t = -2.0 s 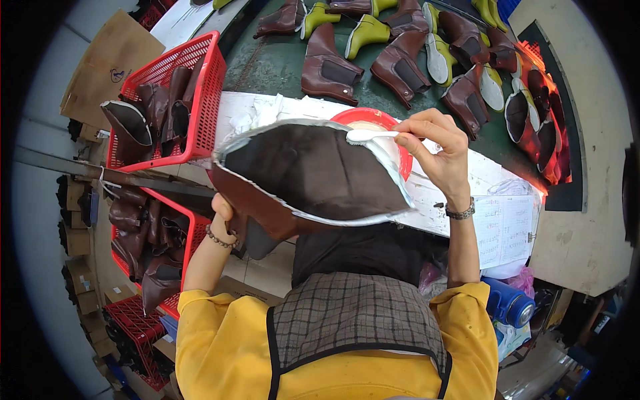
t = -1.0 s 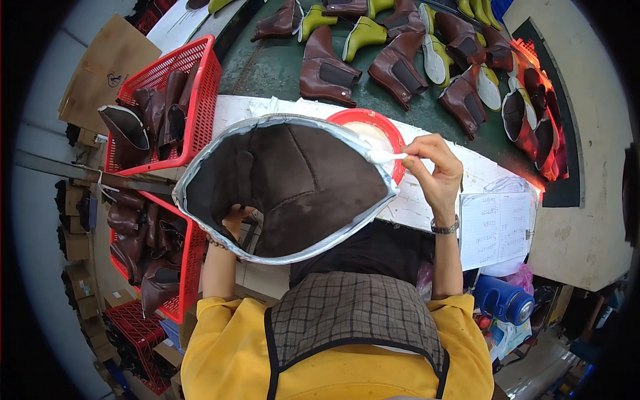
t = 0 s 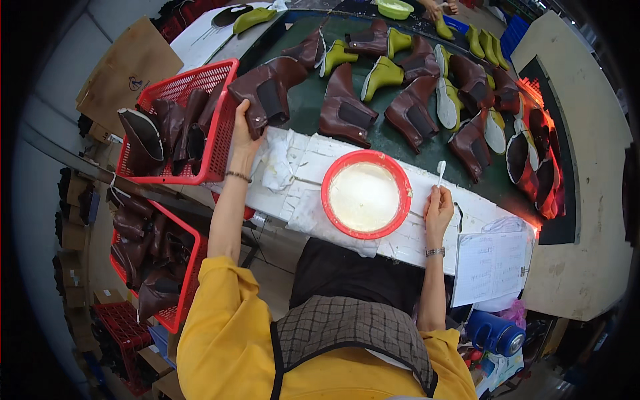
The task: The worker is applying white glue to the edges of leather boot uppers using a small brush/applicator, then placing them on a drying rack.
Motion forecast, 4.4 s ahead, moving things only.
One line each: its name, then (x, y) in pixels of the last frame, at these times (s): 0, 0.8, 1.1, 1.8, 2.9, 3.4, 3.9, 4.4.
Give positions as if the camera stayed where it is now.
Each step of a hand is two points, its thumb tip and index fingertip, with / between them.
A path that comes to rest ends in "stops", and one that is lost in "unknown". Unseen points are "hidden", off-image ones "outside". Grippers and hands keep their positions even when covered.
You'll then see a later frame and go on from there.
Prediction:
white and purple glue toothbrush: (440, 178) (438, 181) (438, 183) (442, 191) (443, 180) (443, 177) (431, 195) (401, 198)
brown leather boot upper: (130, 223) (130, 223) hidden hidden (121, 222) (170, 197) (272, 177) (276, 165)
brown leather boot upper: (308, 50) (308, 50) (308, 50) (314, 37) (314, 47) stops
left hand: (245, 103)/(254, 99) (330, 129)/(332, 89) (316, 77)/(314, 51) (321, 52)/(322, 38) (126, 224)/(128, 230) (176, 242)/(150, 212) (275, 207)/(245, 158) (280, 161)/(271, 132)
right hand: (436, 188)/(432, 190) (434, 192)/(430, 192) (434, 195)/(430, 195) (437, 202)/(433, 201) (440, 186)/(435, 191) (440, 186)/(435, 189) (441, 204)/(443, 197) (408, 205)/(412, 201)

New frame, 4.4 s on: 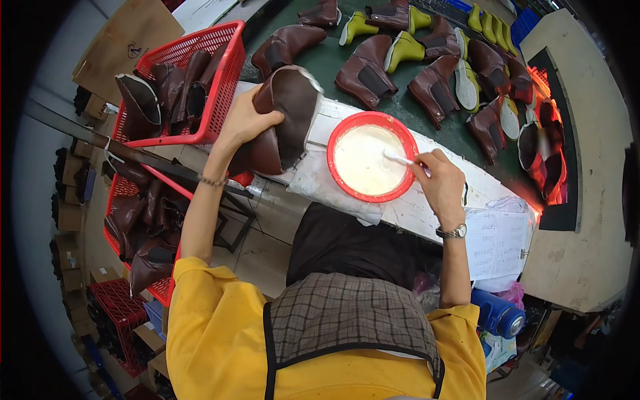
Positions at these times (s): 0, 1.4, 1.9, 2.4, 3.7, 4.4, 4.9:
white and purple glue toothbrush: (406, 162) (409, 167) (408, 143) (405, 150) (439, 149) (423, 132) (476, 177)
brown leather boot upper: (278, 120) (273, 122) (304, 119) (333, 105) (351, 103) (354, 78) (348, 80)
left hand: (281, 117)/(273, 90) (287, 169)/(261, 113) (284, 182)/(268, 116) (320, 184)/(269, 110) (321, 153)/(313, 121) (340, 152)/(316, 100) (331, 143)/(301, 105)
right hand: (413, 169)/(417, 166) (420, 167)/(423, 161) (420, 154)/(422, 146) (415, 159)/(418, 147) (404, 161)/(418, 141) (405, 144)/(411, 138) (457, 175)/(455, 180)

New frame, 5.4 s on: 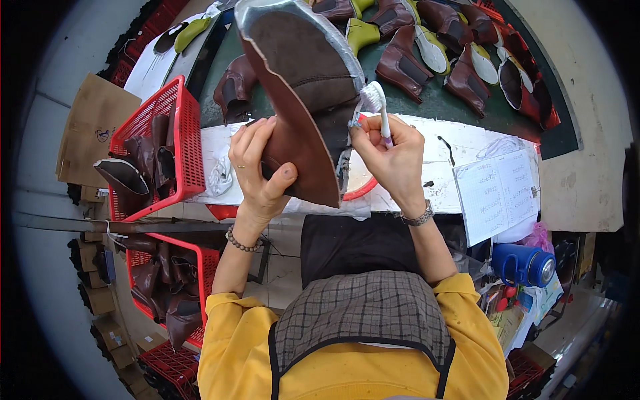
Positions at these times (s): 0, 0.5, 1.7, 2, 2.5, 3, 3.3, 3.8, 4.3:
white and purple glue toothbrush: (383, 116) (470, 118) (402, 135) (382, 160) (367, 190) (377, 152) (368, 135) (351, 130) (308, 134)
brown leather boot upper: (302, 100) (266, 108) (319, 103) (282, 108) (238, 136) (248, 141) hidden hidden hidden
left hand: (294, 160)/(291, 159) (277, 163)/(245, 146) (317, 165)/(285, 132) (308, 158)/(259, 135) (293, 153)/(230, 127) (238, 203)/(193, 145) unknown
right hand: (356, 130)/(363, 132) (420, 122)/(420, 123) (413, 147)/(410, 134) (399, 165)/(399, 149) (385, 195)/(383, 178) (385, 151)/(385, 147) (378, 139)/(377, 130) (366, 134)/(363, 124) (333, 128)/(326, 117)

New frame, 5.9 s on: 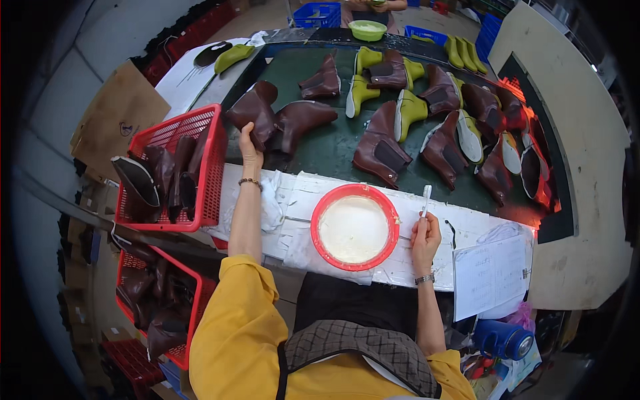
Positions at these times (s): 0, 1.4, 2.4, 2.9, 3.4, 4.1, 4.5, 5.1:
white and purple glue toothbrush: (425, 203) (429, 210) (427, 198) (419, 223) (406, 228) (419, 226) (390, 233) (378, 229)
brown leather boot upper: (254, 112) (340, 82) stops
brown leather boot upper: (135, 184) (135, 184) (140, 180) (141, 177) (139, 183) (131, 180) (272, 220) (293, 268)
brown leather boot upper: (322, 81) (271, 88) stops
left hand: (250, 123)/(253, 117) (262, 103)/(257, 85) (138, 187)/(134, 189) (148, 169)/(123, 160) (126, 158)/(108, 148) (94, 190)/(88, 178) (261, 230)/(253, 204) (286, 250)/(291, 238)
right hand: (422, 219)/(419, 214) (423, 224)/(421, 220) (425, 213)/(422, 208) (421, 223)/(423, 214) (415, 238)/(419, 232) (427, 234)/(430, 230) (398, 233)/(402, 232) (396, 230)/(395, 222)

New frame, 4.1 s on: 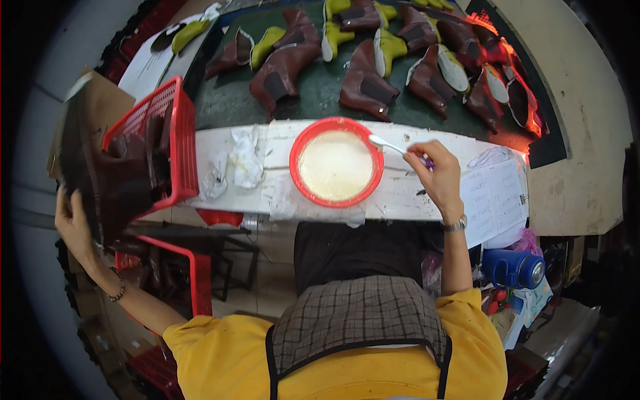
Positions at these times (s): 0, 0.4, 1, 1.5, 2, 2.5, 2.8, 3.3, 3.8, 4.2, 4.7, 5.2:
white and purple glue toothbrush: (400, 150) (372, 164) (355, 154) (343, 160) (364, 162) (372, 152) (340, 148) (338, 163) (346, 156) (344, 139) (331, 137) (294, 136)
brown leather boot upper: (105, 170) (247, 173) (273, 212) (259, 181) (243, 151) (237, 154) (264, 164) (248, 133) (250, 132) (249, 192) (269, 195) (296, 202)
left hand: (73, 191)/(66, 182) (238, 185)/(226, 161) (262, 194)/(266, 181) (246, 171)/(247, 158) (255, 165)/(223, 130) (248, 191)/(215, 145) (257, 217)/(215, 171) (256, 179)/(198, 172) (248, 183)/(217, 150) (212, 249)/(230, 203) (212, 248)/(256, 216) (234, 241)/(278, 211)
right hand: (409, 156)/(413, 153) (380, 163)/(383, 161) (374, 153)/(372, 144) (355, 165)/(355, 154) (374, 160)/(375, 156) (380, 156)/(382, 151) (349, 153)/(349, 144) (351, 168)/(351, 154) (357, 164)/(358, 158) (358, 144)/(358, 134) (349, 139)/(349, 128) (319, 132)/(313, 122)

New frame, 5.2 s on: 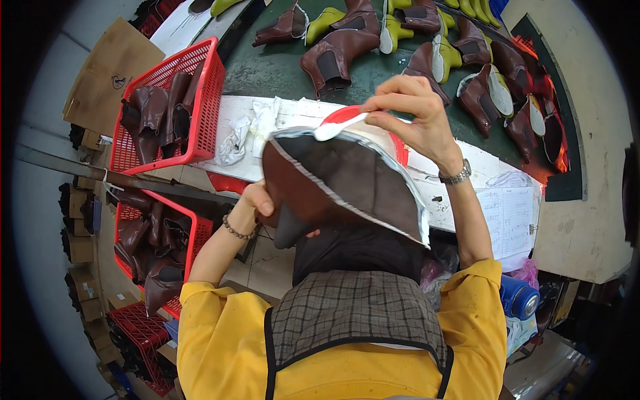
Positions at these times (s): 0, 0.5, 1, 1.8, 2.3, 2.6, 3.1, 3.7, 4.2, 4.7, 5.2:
white and purple glue toothbrush: (348, 122) (397, 150) (431, 139) (443, 145) (442, 137) (444, 134) (446, 134) (445, 134) (417, 136) (398, 154) (373, 138)
brown leather boot upper: (335, 190) (288, 161) (242, 116) (275, 18) (270, 59) (270, 59) hidden hidden hidden hidden hidden
brown leather boot upper: (162, 282) (162, 282) (162, 282) (162, 282) (162, 282) (162, 282) (162, 282) (162, 280) (242, 162) (254, 139) (293, 174)
left hand: (260, 218)/(312, 194) (246, 192)/(252, 160) (231, 161)/(242, 130) (264, 34)/(270, 32) (262, 73)/(253, 68) (332, 73)/(298, 67) (221, 171)/(201, 158) (162, 274)/(150, 306) (225, 182)/(220, 132) (256, 132)/(247, 116) (289, 159)/(289, 149)
right hand: (375, 124)/(372, 113) (404, 157)/(407, 148) (432, 143)/(421, 144) (441, 154)/(434, 156) (439, 149)/(433, 150) (439, 144)/(433, 145) (443, 137)/(437, 141) (441, 138)/(436, 142) (429, 140)/(425, 137) (408, 155)/(410, 149) (385, 146)/(385, 134)

